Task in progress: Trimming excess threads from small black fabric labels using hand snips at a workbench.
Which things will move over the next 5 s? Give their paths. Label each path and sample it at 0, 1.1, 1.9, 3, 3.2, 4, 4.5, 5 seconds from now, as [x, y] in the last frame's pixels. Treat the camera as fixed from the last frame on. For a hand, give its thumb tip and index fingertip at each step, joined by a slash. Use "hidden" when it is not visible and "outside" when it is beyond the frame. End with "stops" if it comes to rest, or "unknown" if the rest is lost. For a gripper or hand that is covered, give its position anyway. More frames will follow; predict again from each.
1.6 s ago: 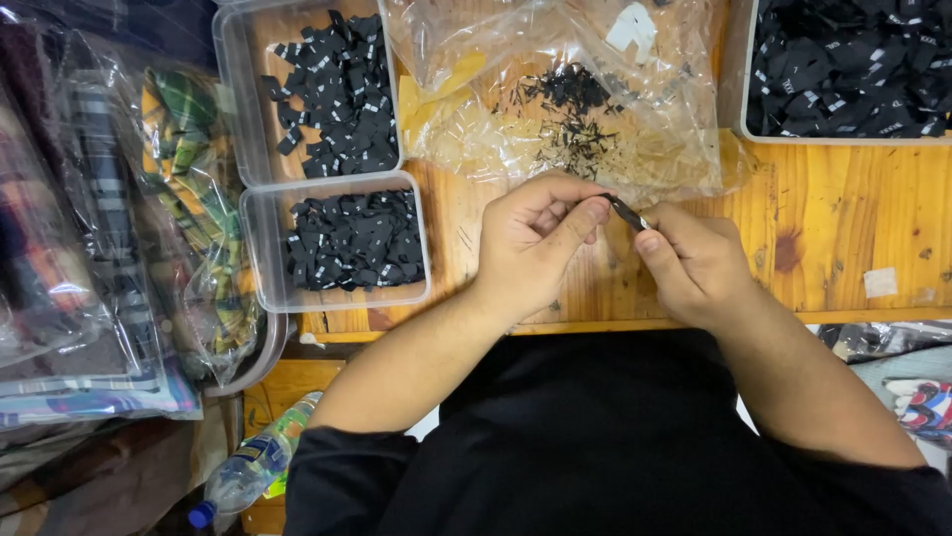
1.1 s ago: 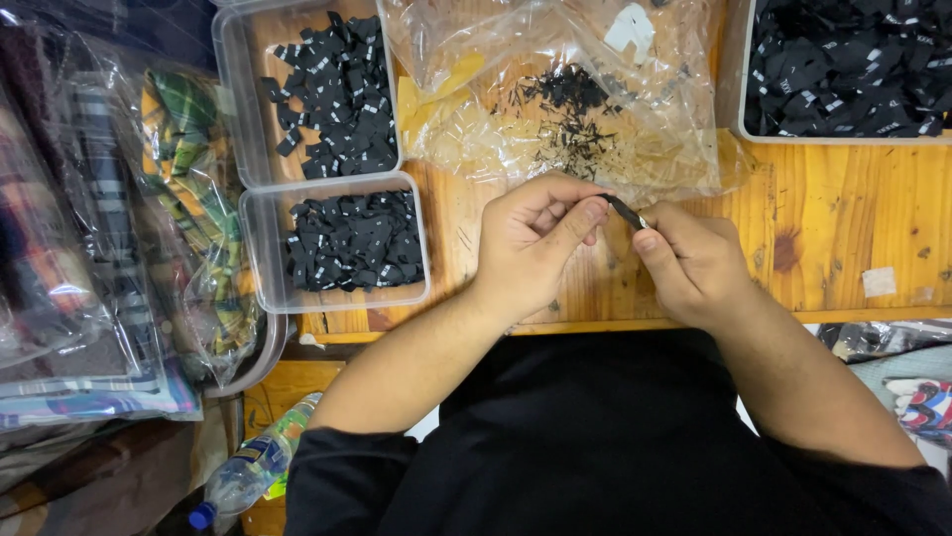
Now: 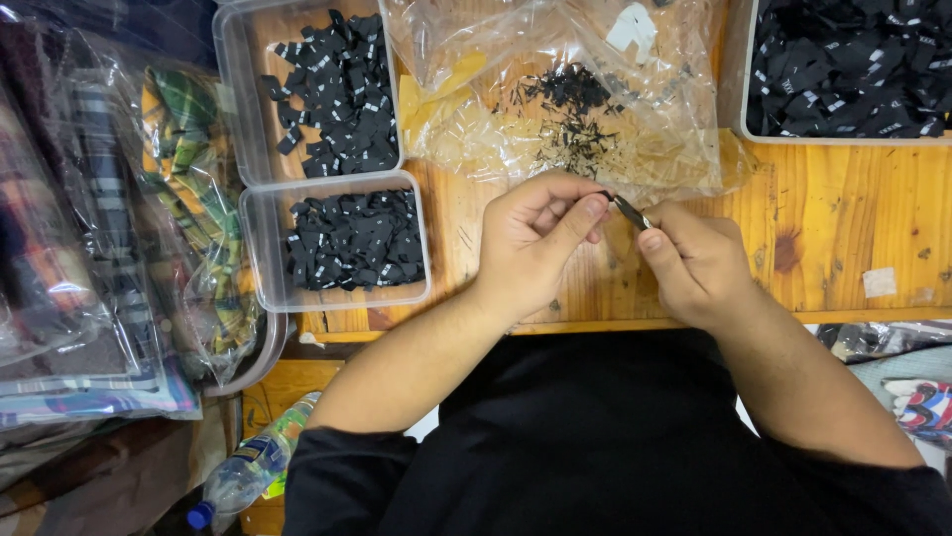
black thread snips: [643, 222] [638, 224] [650, 220] [638, 219] [637, 219] [643, 217] [648, 219] [665, 207]
left hand: [598, 200]/[603, 190] [600, 206]/[607, 201] [590, 198]/[603, 183] [596, 203]/[606, 186] [597, 203]/[606, 186] [599, 204]/[607, 190] [569, 185]/[602, 183] [597, 208]/[611, 190]
right hand: [652, 225]/[639, 250] [650, 225]/[639, 253] [656, 220]/[640, 239] [646, 221]/[636, 244] [645, 222]/[636, 245] [653, 220]/[641, 243] [653, 221]/[642, 242] [652, 217]/[665, 208]

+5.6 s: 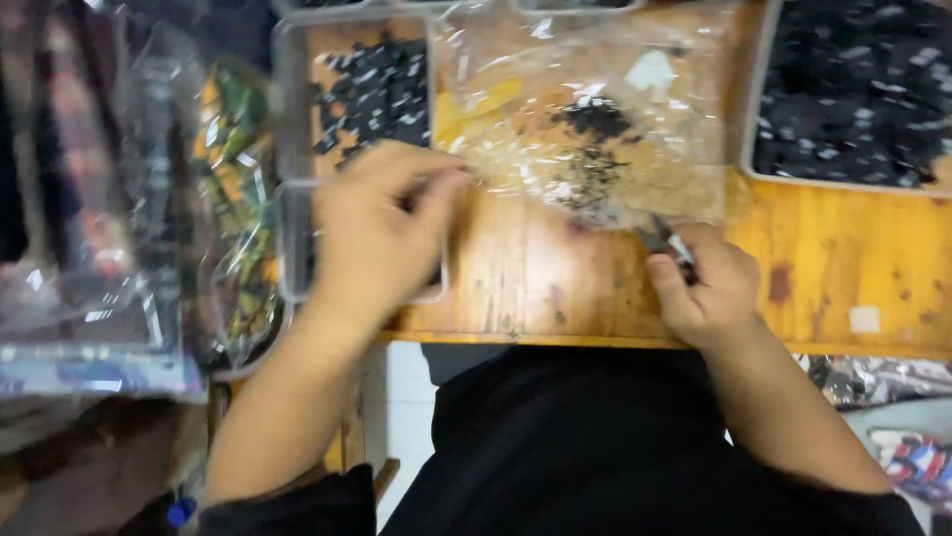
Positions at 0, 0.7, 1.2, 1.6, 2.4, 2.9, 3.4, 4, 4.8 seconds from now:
black thread snips: [674, 246] [688, 250] [846, 113] [838, 111] [874, 105] [931, 87] [687, 204] [662, 208] [675, 216]
left hand: [462, 176]/[472, 170] [586, 228]/[589, 221] [661, 264]/[640, 279] [663, 269]/[644, 280] [656, 267]/[642, 277] [643, 259]/[638, 264] [619, 222]/[623, 190] [599, 218]/[600, 205] [619, 226]/[617, 200]
right hand: [659, 259]/[669, 238] [649, 269]/[668, 250] [801, 123]/[864, 113] [794, 127]/[852, 132] [854, 111]/[880, 166] [901, 90]/[896, 119] [642, 197]/[634, 199] [621, 212]/[620, 208] [628, 214]/[627, 205]

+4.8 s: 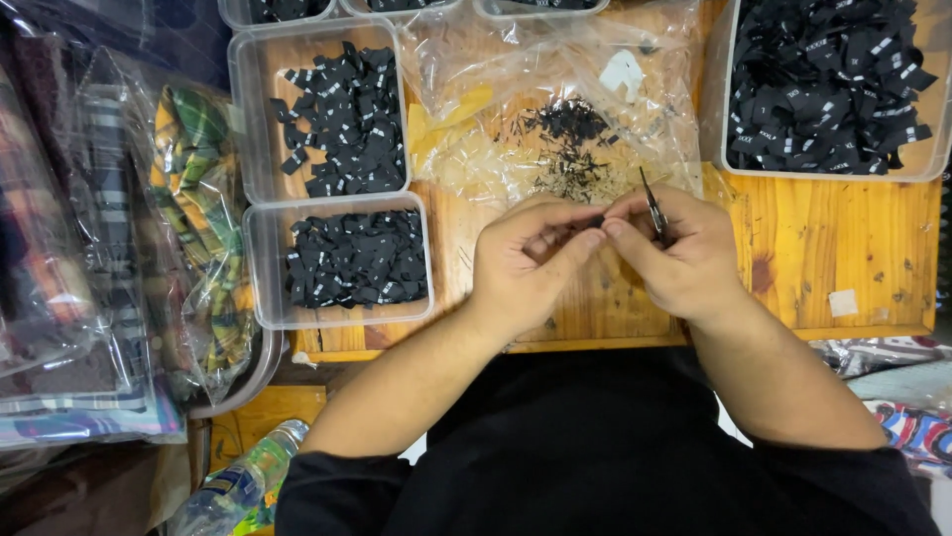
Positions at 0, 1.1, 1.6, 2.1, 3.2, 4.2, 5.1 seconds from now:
black thread snips: [656, 216] [601, 222] [597, 228] [594, 227] [597, 228] [586, 215] [632, 183]
small black fabric label: [599, 223] [561, 205] [561, 212] [564, 218] [566, 216] [562, 200] [575, 201]
left hand: [603, 232]/[599, 206] [554, 206]/[555, 195] [560, 216]/[561, 203] [562, 218]/[562, 205] [562, 219]/[563, 206] [557, 206]/[559, 201] [570, 213]/[571, 194]
right hand: [609, 217]/[608, 208] [597, 228]/[586, 211] [588, 232]/[578, 232] [596, 237]/[592, 244] [598, 240]/[597, 251] [597, 218]/[597, 245] [641, 191]/[610, 219]

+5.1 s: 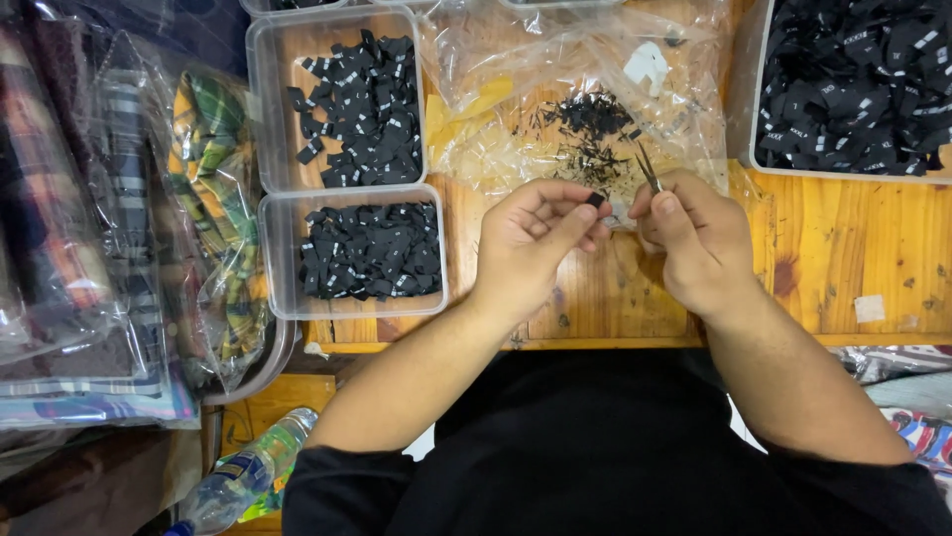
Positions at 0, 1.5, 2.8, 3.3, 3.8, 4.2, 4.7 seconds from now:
black thread snips: [654, 182] [663, 187] [637, 201] [637, 209] [647, 210] stops
small black fabric label: [595, 199] [599, 226] [594, 211] [609, 220] [613, 223] [612, 226] [600, 216]
left hand: [589, 212]/[590, 192] [590, 223]/[582, 214] [583, 216]/[582, 201] [600, 227]/[593, 211] [609, 233]/[600, 209] [614, 233]/[606, 203] [597, 219]/[596, 198]
right hand: [664, 190]/[629, 218] [670, 198]/[634, 216] [646, 210]/[624, 229] [644, 211]/[620, 230] [652, 220]/[619, 233] stops

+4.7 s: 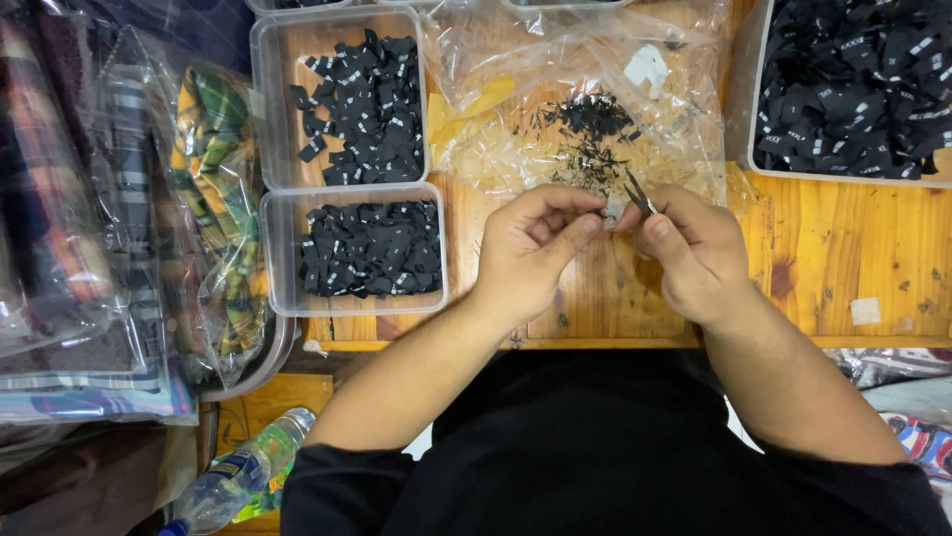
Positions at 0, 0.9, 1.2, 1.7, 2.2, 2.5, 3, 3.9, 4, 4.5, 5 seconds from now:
black thread snips: [646, 205] [622, 224] stops
small black fabric label: [601, 214] [586, 207] stops
left hand: [597, 217]/[597, 197] [576, 209]/[580, 195] [581, 211]/[583, 200] [583, 213]/[583, 202] [585, 214]/[584, 203] [584, 214]/[583, 201] [581, 211]/[583, 197] [580, 214]/[579, 206] [582, 215]/[581, 207] [585, 221]/[586, 218] [582, 220]/[582, 217]
right hand: [651, 214]/[620, 227] [625, 227]/[619, 246] stops

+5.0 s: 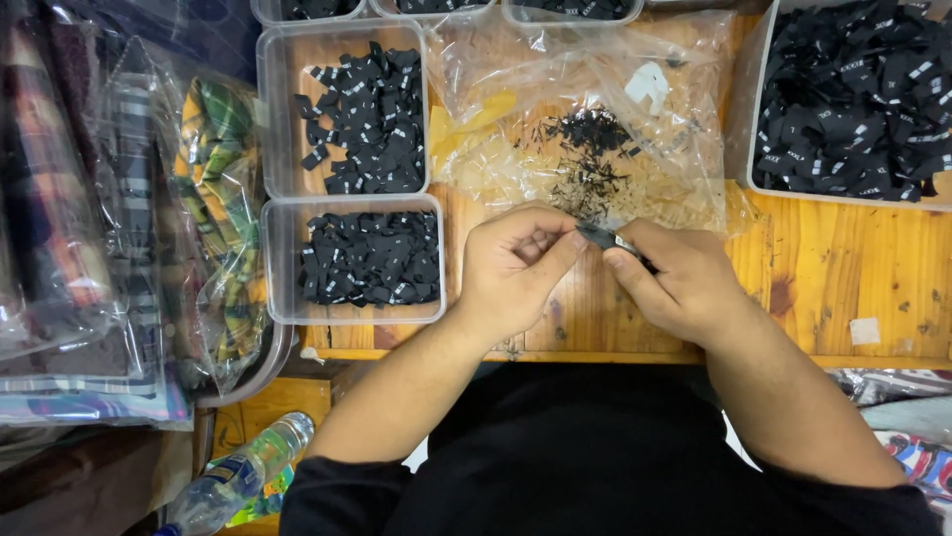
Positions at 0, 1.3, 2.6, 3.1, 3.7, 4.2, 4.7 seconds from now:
black thread snips: [614, 243] [672, 236] [658, 249] [712, 303] [712, 315] [709, 303] [722, 301]
small black fabric label: [580, 228] [614, 261] hidden hidden hidden hidden hidden
left hand: [580, 236]/[580, 233] [604, 264]/[617, 248] outside [815, 93]/[832, 84] [790, 78]/[871, 47] [880, 74]/[878, 79] [771, 165]/[770, 150]
right hand: [618, 248]/[618, 263] [649, 237]/[640, 228] [633, 256]/[634, 226] [690, 322]/[685, 277] [683, 328]/[688, 281] [688, 317]/[686, 268] [693, 314]/[686, 268]

